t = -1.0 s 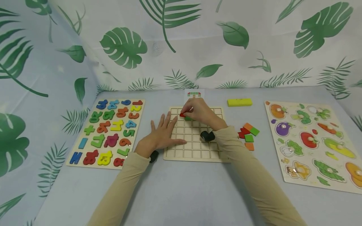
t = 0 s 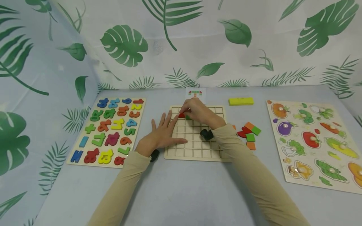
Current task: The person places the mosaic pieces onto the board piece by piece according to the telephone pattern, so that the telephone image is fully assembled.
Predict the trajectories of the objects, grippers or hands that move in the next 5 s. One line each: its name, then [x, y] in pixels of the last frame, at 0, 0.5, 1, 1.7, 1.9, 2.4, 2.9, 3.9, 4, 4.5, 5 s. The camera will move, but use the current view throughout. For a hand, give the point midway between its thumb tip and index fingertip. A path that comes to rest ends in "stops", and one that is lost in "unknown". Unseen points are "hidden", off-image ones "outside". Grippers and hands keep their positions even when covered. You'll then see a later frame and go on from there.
green square mosaic tile: [256, 131] [256, 131] [256, 131] [256, 131] [256, 131] [256, 131] [255, 130] [254, 128] [252, 127] [252, 125] [237, 112]
right hand: [188, 114] [187, 114] [187, 115] [188, 114] [196, 111] [242, 116] [263, 131] [259, 130] [258, 128] [258, 126] [243, 112]

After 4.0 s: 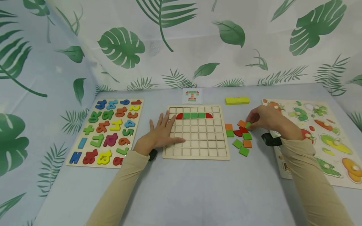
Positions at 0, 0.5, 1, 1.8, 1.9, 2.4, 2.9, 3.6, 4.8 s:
green square mosaic tile: [248, 125] [248, 124] [232, 110] [211, 121] stops
right hand: [254, 127] [254, 124] [238, 111] [216, 119] [216, 119] [215, 121] [215, 121] [215, 122] [235, 133]

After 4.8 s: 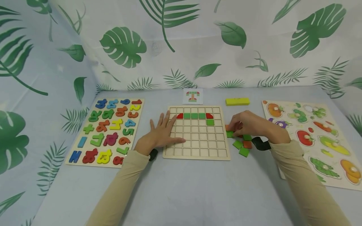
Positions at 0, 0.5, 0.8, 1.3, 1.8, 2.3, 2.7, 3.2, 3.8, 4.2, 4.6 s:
green square mosaic tile: [230, 134] [230, 133] [230, 129] [230, 130] [230, 129] [229, 126] [212, 117] [182, 120] [179, 122] stops
right hand: [236, 134] [236, 133] [237, 130] [235, 131] [235, 131] [235, 128] [216, 117] [186, 119] [184, 120] stops

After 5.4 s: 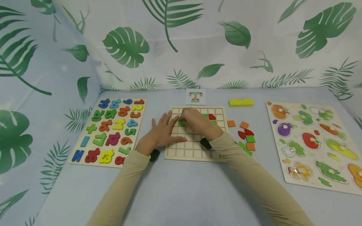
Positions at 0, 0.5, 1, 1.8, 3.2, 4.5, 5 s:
orange square mosaic tile: [231, 124] [231, 124] [231, 123] [231, 123] [233, 125] [212, 117] [197, 119]
right hand: [186, 122] [187, 123] [203, 120] [235, 125] [237, 126] [218, 121] [202, 119]

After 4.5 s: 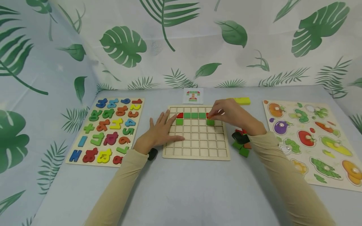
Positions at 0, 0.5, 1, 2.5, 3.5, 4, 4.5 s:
orange square mosaic tile: [210, 116] [195, 118] [194, 122] stops
right hand: [216, 120] [199, 118] [199, 121] [199, 121] [223, 114] [251, 121] [244, 124]

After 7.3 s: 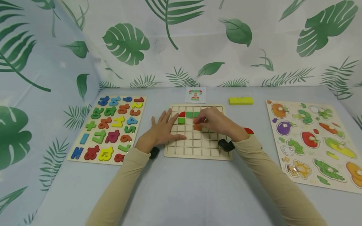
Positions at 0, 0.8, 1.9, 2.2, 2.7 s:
right hand: [202, 125] [201, 126] [202, 128] [206, 128] [234, 127]

